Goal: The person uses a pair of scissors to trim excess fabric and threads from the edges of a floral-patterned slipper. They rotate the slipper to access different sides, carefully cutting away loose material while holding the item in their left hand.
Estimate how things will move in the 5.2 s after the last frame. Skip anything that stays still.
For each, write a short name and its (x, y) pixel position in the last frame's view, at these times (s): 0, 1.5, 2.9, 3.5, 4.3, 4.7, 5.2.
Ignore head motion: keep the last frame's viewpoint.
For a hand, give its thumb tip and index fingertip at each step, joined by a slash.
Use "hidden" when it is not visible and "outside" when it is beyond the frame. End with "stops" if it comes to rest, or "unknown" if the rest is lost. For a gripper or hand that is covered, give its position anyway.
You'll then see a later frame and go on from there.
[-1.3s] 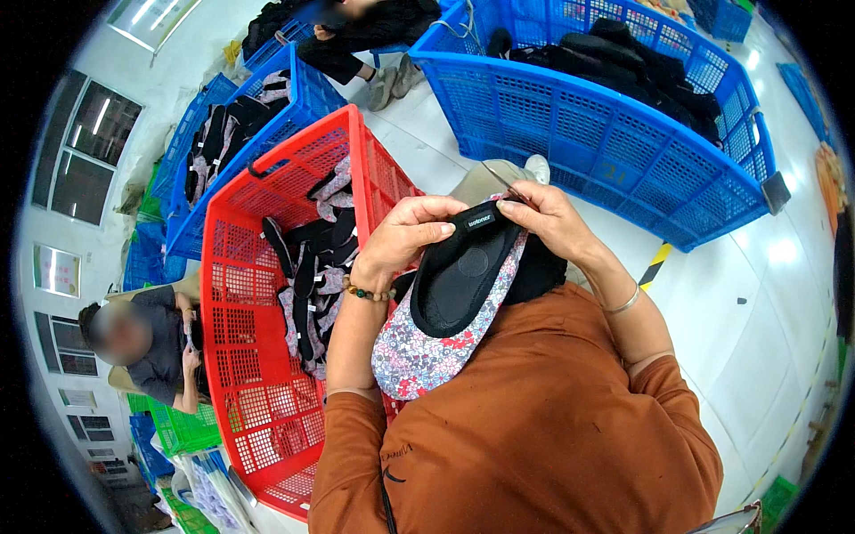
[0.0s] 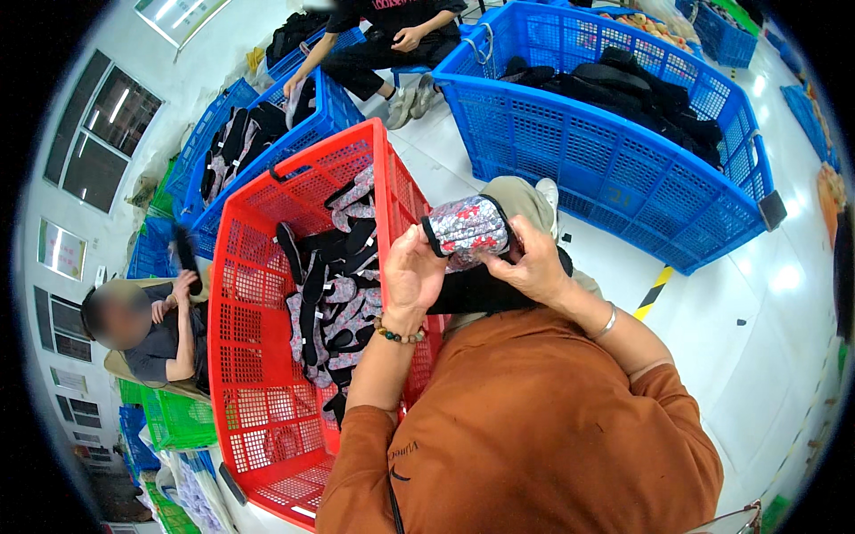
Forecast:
floral slipper with black sole: (468, 230) (486, 249) (455, 251) (463, 256) (444, 256) (449, 255) (452, 257)
small thread scissors: hidden (553, 183) (532, 195) (531, 203) (549, 182) (518, 216) (513, 215)
left hand: (421, 229)/(447, 217) (429, 301)/(444, 251) (448, 292)/(457, 241) (453, 297)/(463, 247) (429, 295)/(444, 247) (438, 292)/(449, 241) (441, 294)/(454, 241)
right hand: (486, 257)/(499, 236) (522, 208)/(531, 207) (527, 208)/(545, 206) (515, 216)/(534, 208) (549, 194)/(553, 198) (514, 228)/(532, 227) (507, 225)/(526, 222)

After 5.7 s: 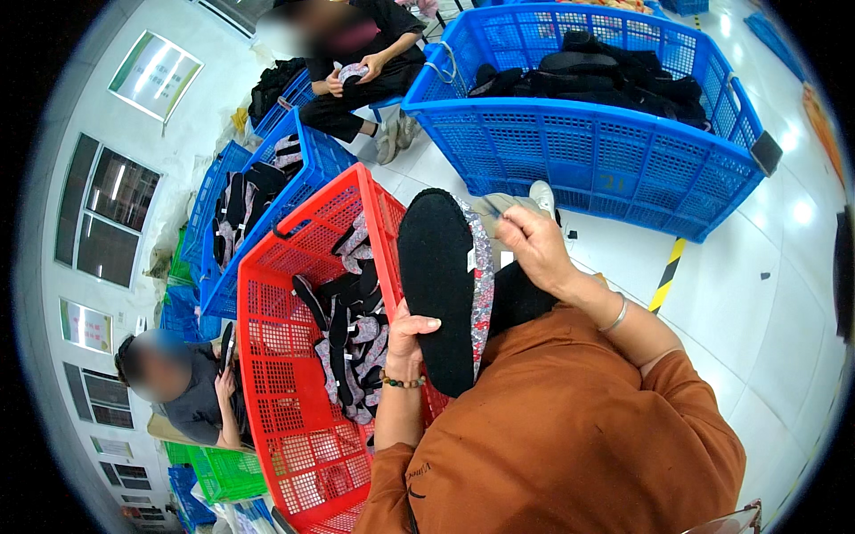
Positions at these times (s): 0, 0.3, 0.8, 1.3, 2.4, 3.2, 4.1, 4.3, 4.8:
floral slipper with black sole: (444, 290) (471, 309) (229, 172) hidden hidden hidden hidden hidden hidden
floral slipper with black sole: (518, 294) (518, 294) (518, 294) (485, 302) (347, 344) (426, 352) (430, 351) stops
small thread scissors: (497, 212) (524, 176) (537, 194) (543, 245) hidden (485, 314) (490, 320) stops
left hand: (435, 328)/(437, 267) (460, 325)/(469, 294) (237, 236)/(252, 215) (466, 329)/(458, 301) (410, 298)/(411, 295) (457, 343)/(466, 334) (455, 334)/(466, 324) (462, 336)/(472, 326) (466, 335)/(477, 329)
right hand: (496, 222)/(503, 229) (513, 194)/(517, 203) (527, 208)/(527, 210) (537, 281)/(549, 263) (455, 327)/(428, 280) (475, 329)/(476, 314) (496, 333)/(514, 312) (498, 335)/(515, 309) (504, 334)/(520, 308)

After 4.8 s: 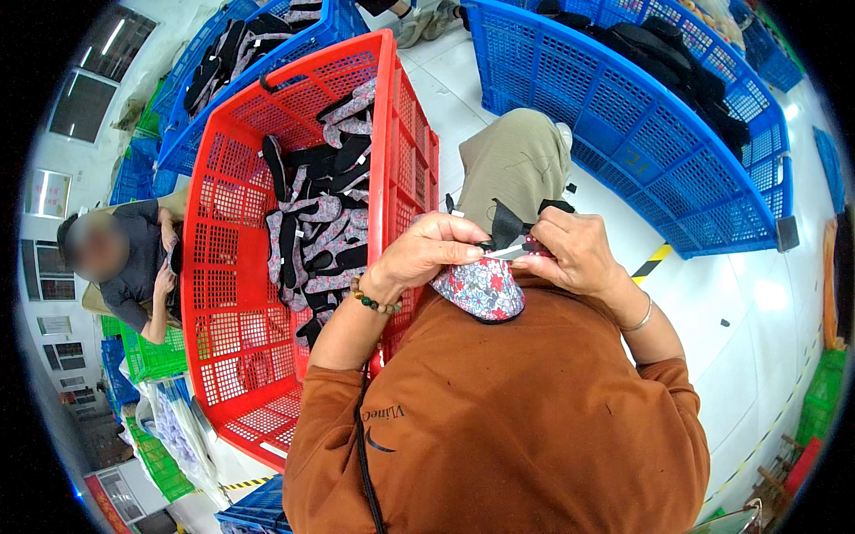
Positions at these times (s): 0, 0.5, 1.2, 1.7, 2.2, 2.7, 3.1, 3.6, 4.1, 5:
floral slipper with black sole: (476, 278) (479, 276) (485, 276) (484, 275) (483, 271) (475, 265) (486, 270) (491, 270) (491, 268) (481, 270)
small thread scissors: (513, 248) (519, 248) (530, 242) (536, 199) (529, 224) (542, 222) (534, 246) (541, 243) (566, 189) (498, 242)
left hand: (476, 253)/(488, 250) (483, 252)/(492, 253) (476, 232)/(482, 223) (470, 230)/(481, 228) (481, 238)/(473, 225) (501, 270)/(497, 249) (507, 259)/(507, 251) (502, 250)/(514, 245) (511, 260)/(520, 247) (479, 281)/(490, 259)
right hand: (516, 267)/(543, 244) (525, 263)/(553, 246) (533, 265)/(563, 247) (540, 221)/(573, 215) (514, 248)/(525, 230) (519, 237)/(536, 226) (544, 265)/(577, 237) (554, 261)/(588, 239) (566, 208)/(601, 206) (509, 253)/(532, 233)

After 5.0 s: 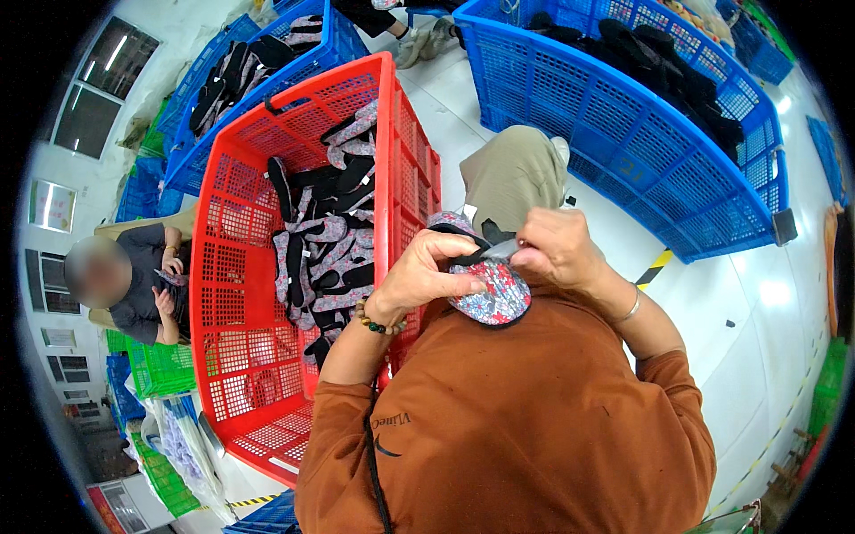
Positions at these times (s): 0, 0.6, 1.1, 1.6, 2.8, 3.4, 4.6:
floral slipper with black sole: (481, 278) (476, 207) (478, 211) (479, 210) (447, 189) (414, 227) (411, 234)
small thread scissors: (497, 252) (533, 207) (522, 205) (519, 217) (459, 281) (476, 176) (501, 181)
left hand: (480, 289)/(490, 269) (480, 273)/(481, 272) (460, 260)/(474, 254) (483, 234)/(470, 203) (425, 178)/(424, 147) (416, 169)/(431, 161) (403, 212)/(399, 186)
right hand: (508, 262)/(529, 242) (506, 222)/(521, 210) (518, 227)/(523, 209) (513, 230)/(517, 213) (476, 277)/(471, 262) (454, 203)/(466, 163) (472, 191)/(481, 181)

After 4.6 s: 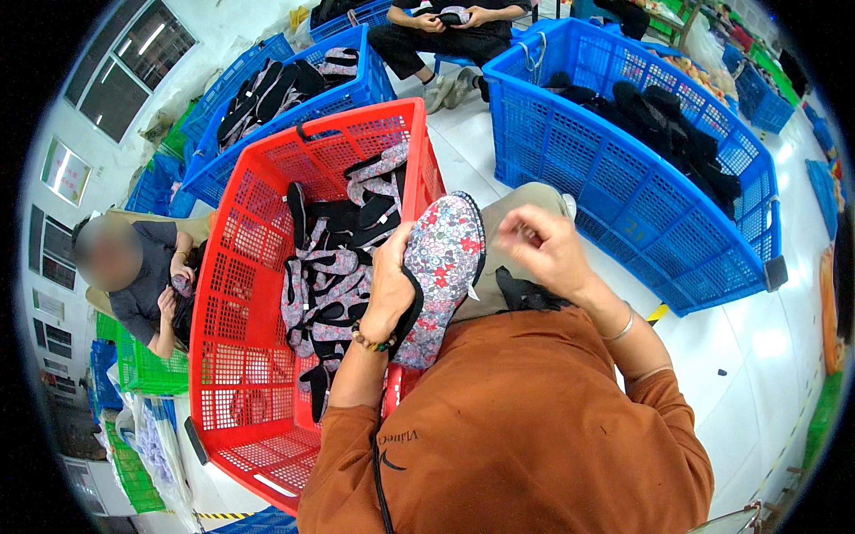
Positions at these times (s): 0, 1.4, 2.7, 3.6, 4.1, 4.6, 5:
floral slipper with black sole: (438, 274) (449, 257) (456, 222) (411, 195) (387, 203) (312, 164) hidden
small thread scissors: (525, 234) (506, 210) (504, 208) (437, 173) (399, 173) (447, 172) (501, 148)
left hand: (433, 253)/(432, 229) (448, 296)/(438, 256) (431, 269)/(429, 224) (400, 239)/(389, 205) (381, 240)/(367, 211) (289, 146)/(299, 145) (340, 168)/(359, 165)
right hand: (500, 240)/(508, 232) (490, 225)/(481, 216) (506, 218)/(524, 213) (433, 182)/(458, 178) (400, 175)/(423, 173) (449, 176)/(458, 181) (478, 164)/(478, 167)

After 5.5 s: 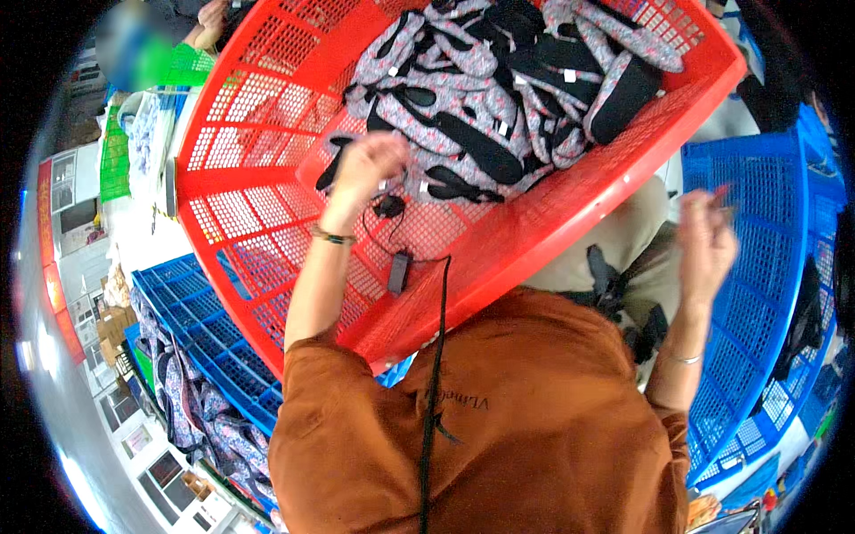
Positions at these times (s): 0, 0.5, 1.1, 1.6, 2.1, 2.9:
small thread scissors: (721, 207) (767, 252) (734, 281) (730, 304) (733, 303) (683, 247)
left hand: (397, 151)/(400, 146) (168, 269)/(174, 185) (235, 189)/(255, 143) (197, 333)/(195, 283) (103, 360)/(78, 309) (187, 249)/(182, 227)
right hand: (698, 201)/(688, 208) (734, 226)/(718, 208) (706, 259)/(698, 246) (705, 277)/(700, 267) (710, 286)/(702, 274) (651, 245)/(645, 236)

